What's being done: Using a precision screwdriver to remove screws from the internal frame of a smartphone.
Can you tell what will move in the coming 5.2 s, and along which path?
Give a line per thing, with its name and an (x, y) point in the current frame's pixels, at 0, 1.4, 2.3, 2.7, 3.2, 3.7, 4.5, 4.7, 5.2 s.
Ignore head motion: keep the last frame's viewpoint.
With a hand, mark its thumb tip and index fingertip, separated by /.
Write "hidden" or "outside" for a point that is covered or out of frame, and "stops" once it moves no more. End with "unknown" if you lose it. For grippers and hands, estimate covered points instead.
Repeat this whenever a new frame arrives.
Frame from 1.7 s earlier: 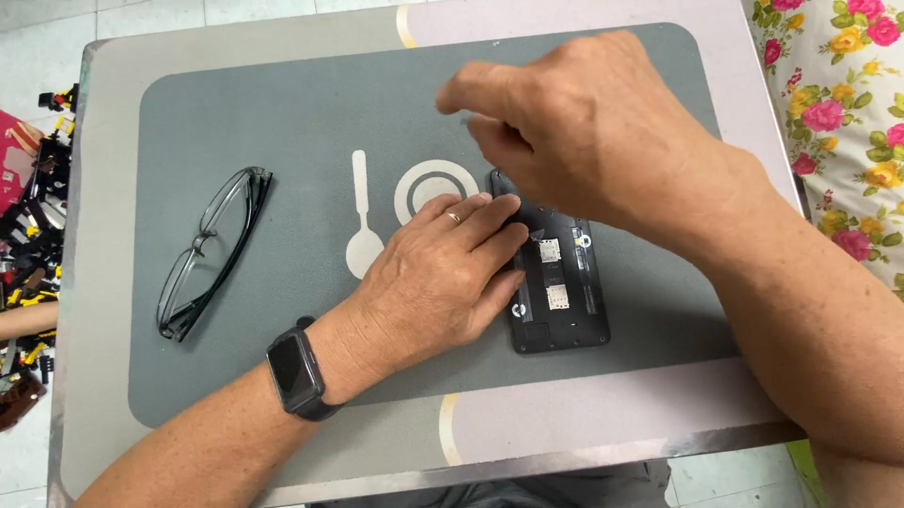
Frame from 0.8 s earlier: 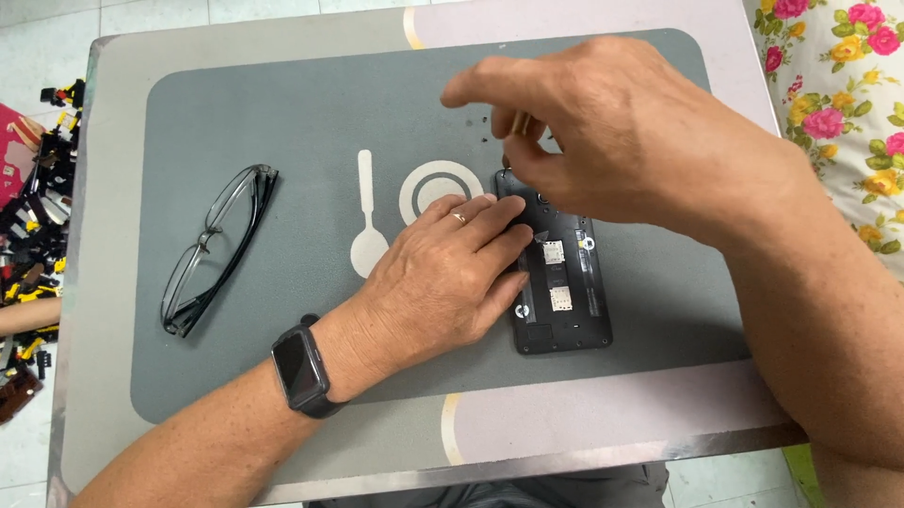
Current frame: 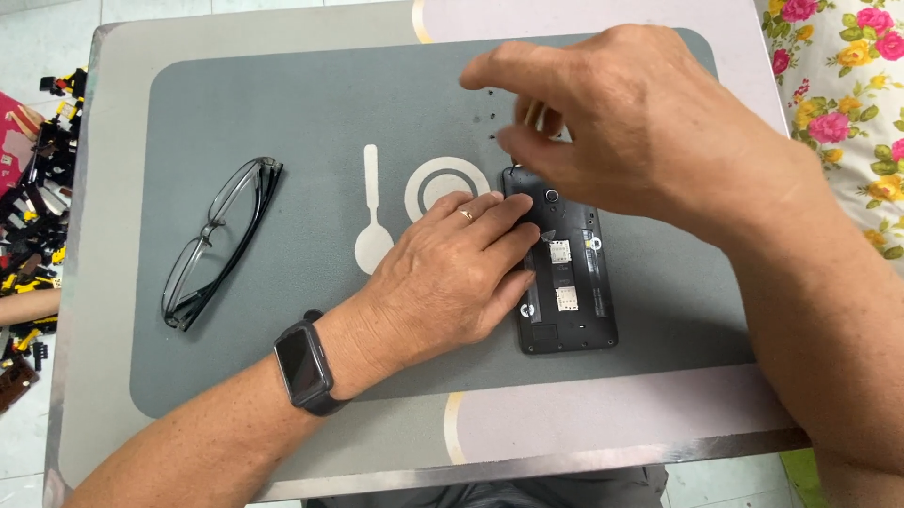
brass precision screwdriver: (533, 119) (542, 115) (575, 132) (569, 135) (555, 125) (525, 135) (528, 133) (531, 128) (727, 58)
right hand: (522, 121)/(477, 77) (543, 110)/(495, 70) (554, 126)/(546, 70) (549, 130)/(536, 77) (544, 114)/(515, 66) (543, 108)/(481, 66) (528, 109)/(493, 78) (529, 111)/(487, 65) (718, 33)/outside

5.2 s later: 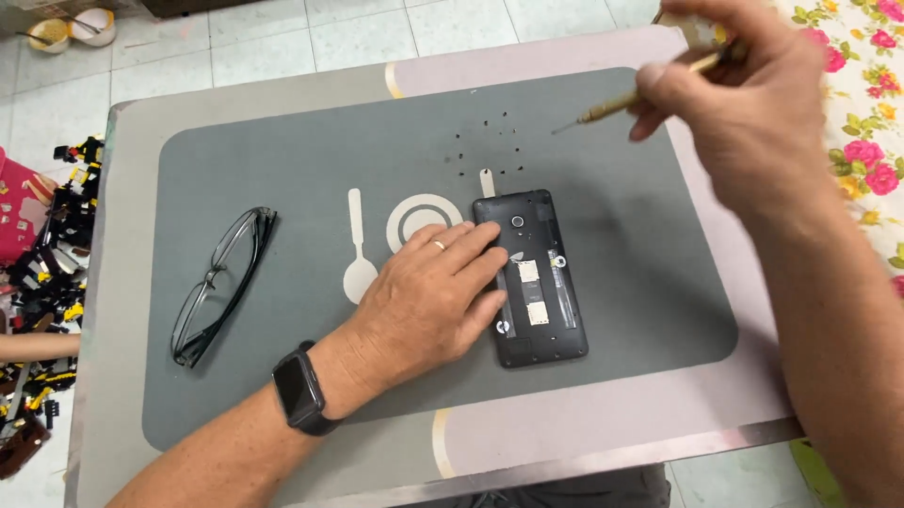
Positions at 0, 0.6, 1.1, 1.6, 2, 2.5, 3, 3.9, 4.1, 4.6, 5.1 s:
brass precision screwdriver: (650, 93) (611, 135) (583, 142) (606, 137) (591, 130) (588, 127) (639, 208) (675, 301) (674, 301) (673, 303) (657, 298)
tiny black screw: (514, 131) (514, 131) (514, 131) (514, 131) (514, 131) (519, 149) (564, 225) (585, 310) stops
right hand: (639, 74)/(654, 18) (605, 125)/(615, 74) (613, 130)/(614, 151) (604, 125)/(612, 79) (591, 118)/(601, 76) (588, 115)/(598, 73) (648, 189)/(654, 149) (681, 283)/(701, 242) (679, 283)/(702, 243) (683, 288)/(702, 245) (661, 288)/(661, 230)

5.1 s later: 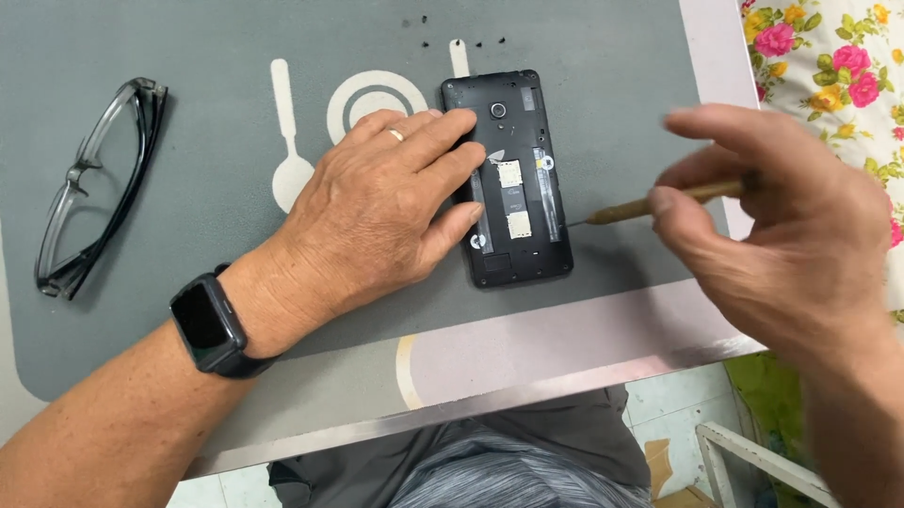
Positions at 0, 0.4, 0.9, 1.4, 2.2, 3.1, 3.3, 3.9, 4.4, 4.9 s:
brass precision screwdriver: (657, 203) (610, 209) (580, 225) (674, 151) (721, 200) (684, 218) (672, 221) (663, 219) (661, 217) (660, 210)
right hand: (662, 191)/(673, 116) (600, 203)/(562, 159) (602, 222)/(547, 188) (714, 104)/(719, 31) (735, 181)/(769, 187) (697, 201)/(726, 184) (686, 206)/(717, 182) (675, 203)/(702, 183) (674, 197)/(699, 178) (658, 195)/(689, 162)

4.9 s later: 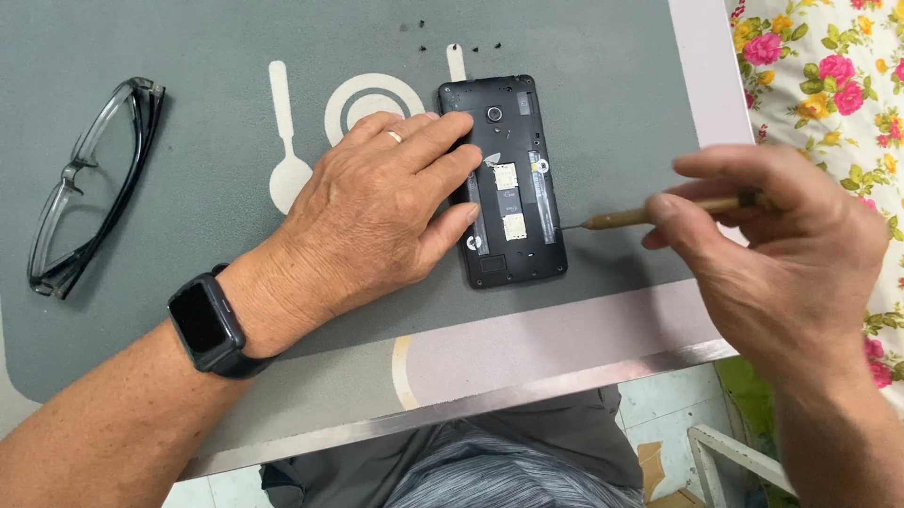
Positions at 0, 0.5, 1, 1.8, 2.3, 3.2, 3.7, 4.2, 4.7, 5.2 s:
brass precision screwdriver: (653, 213) (592, 221) (589, 210) (564, 226) (605, 204) (601, 209) (578, 218) (608, 206) (583, 213) (584, 215)
left hand: (474, 208)/(468, 160) (472, 211)/(466, 163) (471, 210)/(464, 166) (471, 209)/(466, 163) (472, 206)/(468, 162) (511, 263)/(515, 218) (469, 179)/(496, 150) (517, 250)/(516, 223) (509, 261)/(506, 240) (511, 260)/(494, 246)
right hand: (651, 198)/(681, 166) (608, 219)/(566, 201) (586, 194)/(572, 178) (593, 220)/(541, 196) (566, 196)/(560, 161) (639, 192)/(571, 158) (600, 184)/(568, 169) (586, 196)/(577, 156) (614, 176)/(557, 150) (590, 178)/(578, 147)

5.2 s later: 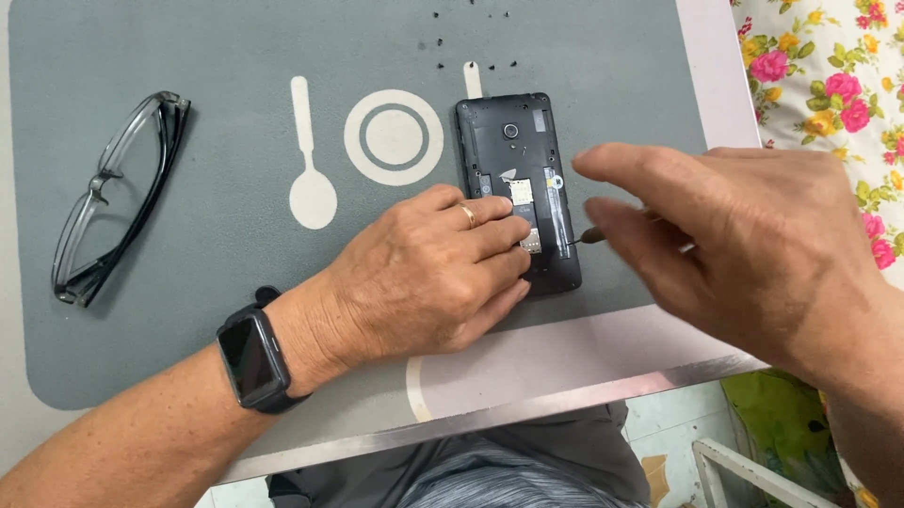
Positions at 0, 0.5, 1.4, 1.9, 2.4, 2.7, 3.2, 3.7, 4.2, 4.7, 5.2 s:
brass precision screwdriver: (600, 233) (610, 229) (599, 219) (609, 195) (611, 201) (608, 215) (628, 214) (631, 211) (630, 204) (621, 206) (621, 217)
left hand: (527, 275)/(510, 261) (528, 277)/(522, 252) (577, 360)/(568, 301) (573, 357)/(560, 320) (577, 361)/(562, 320) (573, 361)/(558, 326) (574, 361)/(559, 335) (572, 361)/(561, 335) (571, 361)/(559, 335) (573, 364)/(561, 343) (571, 361)/(560, 333)
right hand: (606, 197)/(596, 167) (647, 206)/(576, 173) (581, 157)/(575, 148) (609, 158)/(571, 101) (593, 163)/(568, 128) (622, 174)/(576, 153) (626, 173)/(597, 136) (641, 199)/(584, 146) (611, 194)/(595, 138) (638, 196)/(568, 129) (622, 167)/(594, 148)

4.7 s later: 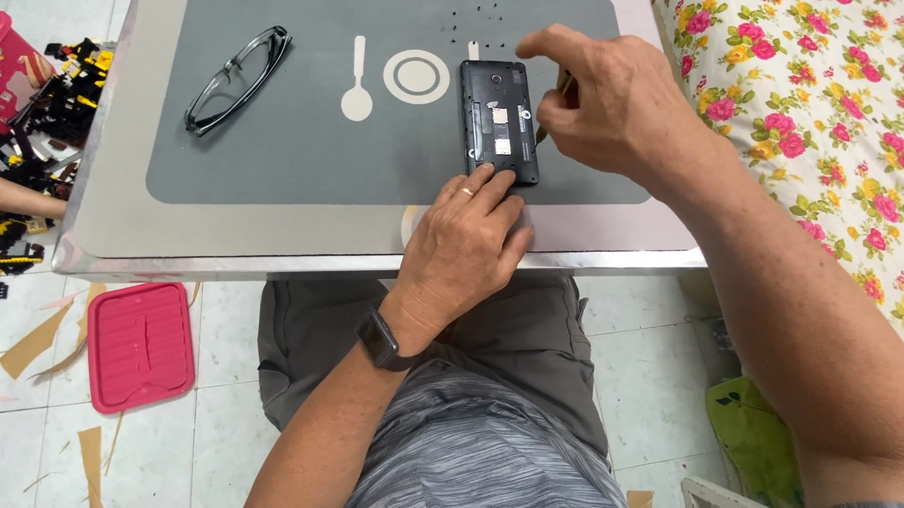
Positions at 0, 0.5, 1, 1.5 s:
left hand: (523, 228)/(515, 209) (523, 229)/(515, 204) (522, 229)/(514, 210) (490, 205)/(467, 190)
right hand: (563, 94)/(521, 51) (551, 71)/(536, 62) (550, 75)/(534, 68) (564, 88)/(538, 65)

